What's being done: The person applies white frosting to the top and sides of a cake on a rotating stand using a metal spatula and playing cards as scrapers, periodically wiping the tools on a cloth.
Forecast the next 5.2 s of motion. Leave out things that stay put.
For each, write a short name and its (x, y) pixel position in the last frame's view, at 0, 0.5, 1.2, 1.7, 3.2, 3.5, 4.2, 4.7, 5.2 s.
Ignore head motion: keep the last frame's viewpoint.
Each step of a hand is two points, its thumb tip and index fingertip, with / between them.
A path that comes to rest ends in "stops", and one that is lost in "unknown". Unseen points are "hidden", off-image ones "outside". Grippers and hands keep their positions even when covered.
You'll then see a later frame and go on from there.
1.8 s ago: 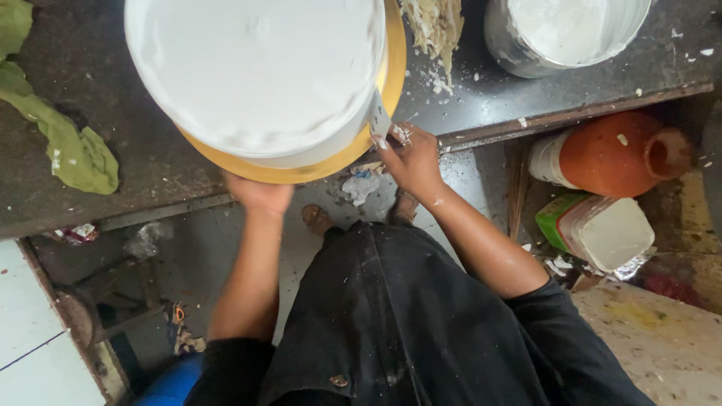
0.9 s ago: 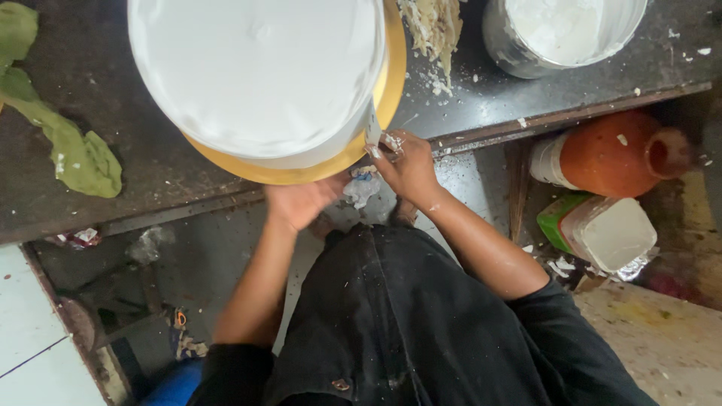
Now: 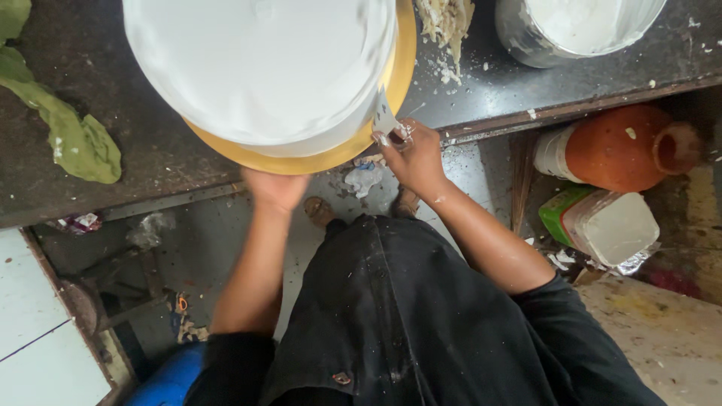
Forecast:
white frosted cake on gold board: (266, 64) (268, 69) (286, 71) (271, 64) (266, 57) (270, 60) (264, 57) (272, 55) (262, 53)
playing card: (384, 115) (386, 116) (388, 120) (427, 119) (410, 51) (396, 88) (384, 109) (385, 112) (421, 98)
left hand: (239, 142)/(270, 111) (285, 135)/(339, 131) (294, 140)/(347, 146) (236, 133)/(266, 101) (197, 137)/(235, 99) (220, 137)/(258, 104) (256, 133)/(308, 116) (230, 139)/(263, 108) (157, 128)/(214, 100)
right hand: (377, 136)/(382, 129) (380, 136)/(385, 129) (382, 138)/(384, 127) (428, 140)/(425, 130) (415, 74)/(416, 65) (394, 103)/(392, 76) (388, 127)/(382, 98) (391, 131)/(386, 105) (417, 113)/(420, 100)

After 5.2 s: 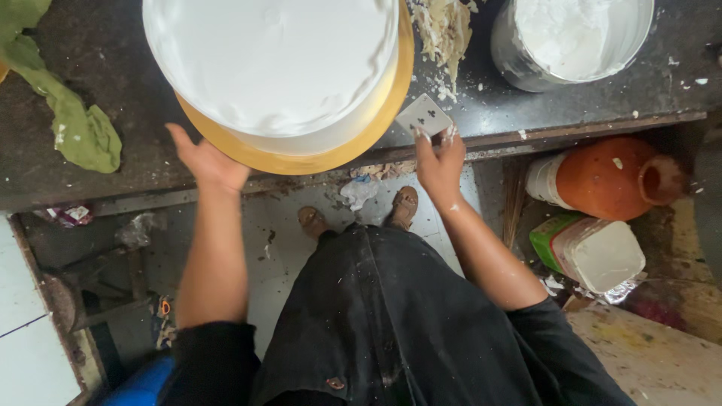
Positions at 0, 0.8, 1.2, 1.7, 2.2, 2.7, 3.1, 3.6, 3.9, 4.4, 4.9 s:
white frosted cake on gold board: (275, 65) (287, 70) (286, 75) (285, 74) (282, 74) (283, 76) (282, 77) (289, 80) (290, 81) (291, 81) (281, 80)
playing card: (424, 117) (411, 101) (399, 115) (390, 122) (387, 127) (388, 128) (386, 129) (390, 132) (395, 127) (401, 131) (435, 146)
left hand: (167, 128)/(224, 106) (219, 149)/(258, 119) (221, 157)/(258, 129) (265, 140)/(303, 116) (279, 136)/(325, 127) (243, 145)/(276, 116) (233, 167)/(274, 136) (275, 143)/(324, 130) (274, 138)/(318, 125) (263, 140)/(307, 124) (224, 136)/(249, 108)
right hand: (420, 131)/(423, 119) (412, 122)/(411, 112) (399, 134)/(400, 123) (388, 143)/(390, 136) (388, 147)/(389, 139) (386, 146)/(391, 146) (384, 151)/(388, 141) (385, 149)/(390, 143) (389, 146)/(392, 139) (394, 149)/(398, 141) (446, 159)/(445, 149)

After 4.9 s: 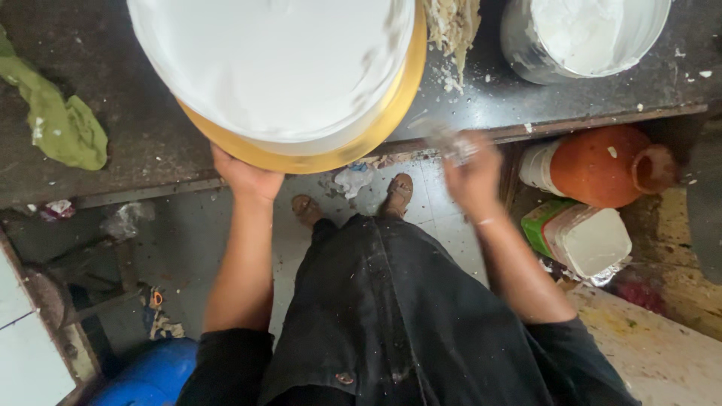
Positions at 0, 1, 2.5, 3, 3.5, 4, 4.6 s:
white frosted cake on gold board: (275, 64) (278, 49) (280, 47) (280, 51) (280, 53) (284, 54) (273, 50)
playing card: (438, 138) (439, 34) (392, 108) (395, 111) (393, 115) (394, 118) (399, 117)
left hand: (215, 125)/(241, 94) (144, 99)/(205, 67) (265, 127)/(316, 113) (246, 122)/(284, 93) (252, 127)/(287, 103) (278, 126)/(326, 115) (209, 111)/(231, 82)
right hand: (449, 152)/(449, 141) (442, 60)/(445, 62) (395, 132)/(394, 106) (397, 134)/(398, 111) (394, 134)/(394, 109) (392, 135)/(393, 108) (406, 137)/(408, 126)

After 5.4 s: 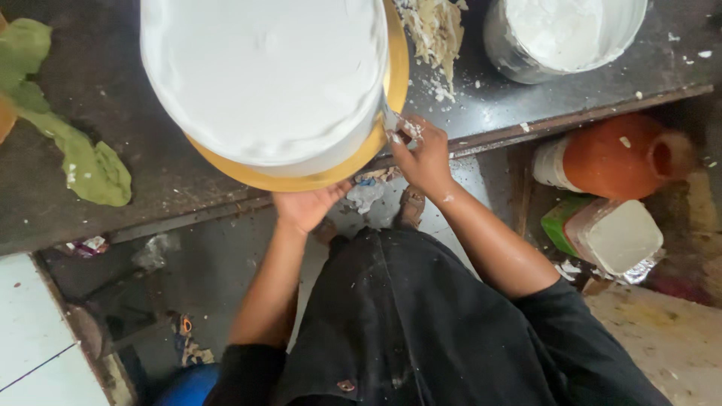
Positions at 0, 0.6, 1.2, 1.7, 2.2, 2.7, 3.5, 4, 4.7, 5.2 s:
white frosted cake on gold board: (270, 76) (269, 79) (281, 92) (281, 92) (280, 94) (273, 95) (266, 96) (265, 83) stops
playing card: (389, 118) (385, 128) (384, 128) (379, 133) (376, 140) (497, 75) (459, 103) (410, 67) (382, 119) (381, 129)
left hand: (264, 158)/(307, 136) (241, 167)/(269, 135) (277, 154)/(324, 137) (269, 163)/(304, 143) (307, 164)/(350, 163) (241, 162)/(268, 134) (249, 163)/(283, 133) (172, 154)/(218, 121) (243, 156)/(271, 125) (257, 153)/(301, 128)
right hand: (391, 135)/(390, 125) (388, 147)/(388, 135) (387, 146)/(388, 137) (385, 157)/(382, 142) (380, 160)/(383, 149) (514, 97)/(522, 87) (461, 117)/(461, 111) (422, 87)/(424, 84) (389, 138)/(387, 127) (385, 148)/(385, 142)

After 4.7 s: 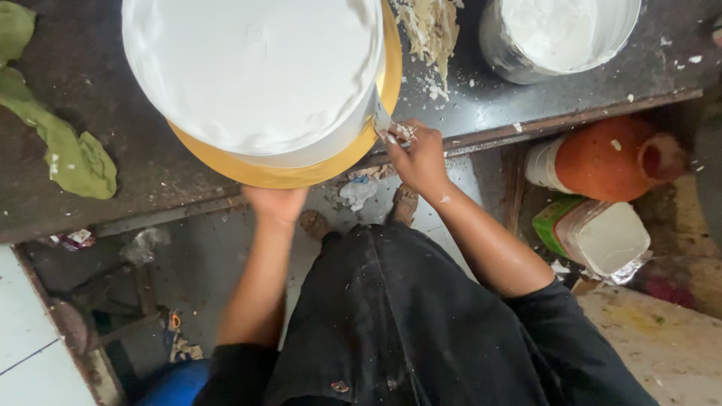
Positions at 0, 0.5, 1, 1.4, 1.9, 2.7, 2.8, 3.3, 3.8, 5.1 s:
white frosted cake on gold board: (258, 72) (262, 71) (273, 75) (274, 78) (268, 74) (261, 64) (253, 60) (260, 64) (261, 68) (274, 80)
playing card: (380, 117) (379, 127) (380, 133) (376, 131) (372, 133) (538, 45) (556, 31) (475, 85) (392, 67) (374, 122)
left hand: (236, 151)/(266, 120) (251, 148)/(297, 124) (240, 147)/(280, 123) (250, 149)/(289, 126) (242, 156)/(272, 128) (232, 145)/(260, 112) (243, 145)/(273, 115) (201, 148)/(230, 113) (212, 142)/(239, 110) (233, 150)/(262, 118)
right hand: (387, 136)/(385, 126) (383, 147)/(383, 141) (382, 150)/(382, 143) (380, 153)/(378, 143) (375, 151)/(374, 141) (544, 79)/(546, 55) (557, 60)/(560, 33) (482, 107)/(484, 94) (401, 91)/(407, 84) (380, 146)/(380, 135)

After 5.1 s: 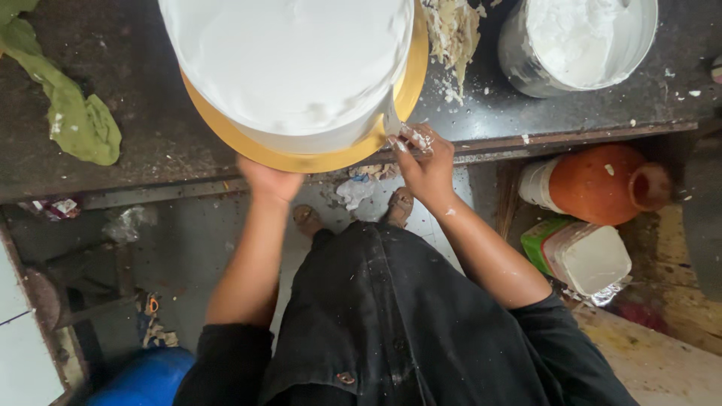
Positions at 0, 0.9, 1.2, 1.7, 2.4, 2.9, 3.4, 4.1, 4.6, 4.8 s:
playing card: (391, 117) (387, 120) (383, 124) (389, 123) (387, 125) (387, 128) (382, 131) (388, 132) stops
left hand: (242, 131)/(274, 102) (226, 125)/(254, 95) (260, 131)/(303, 114) (240, 130)/(276, 104) (271, 137)/(315, 126) (252, 144)/(288, 121) (250, 139)/(286, 114) (247, 142)/(281, 116) (278, 134)/(319, 122) (250, 137)/(282, 113)

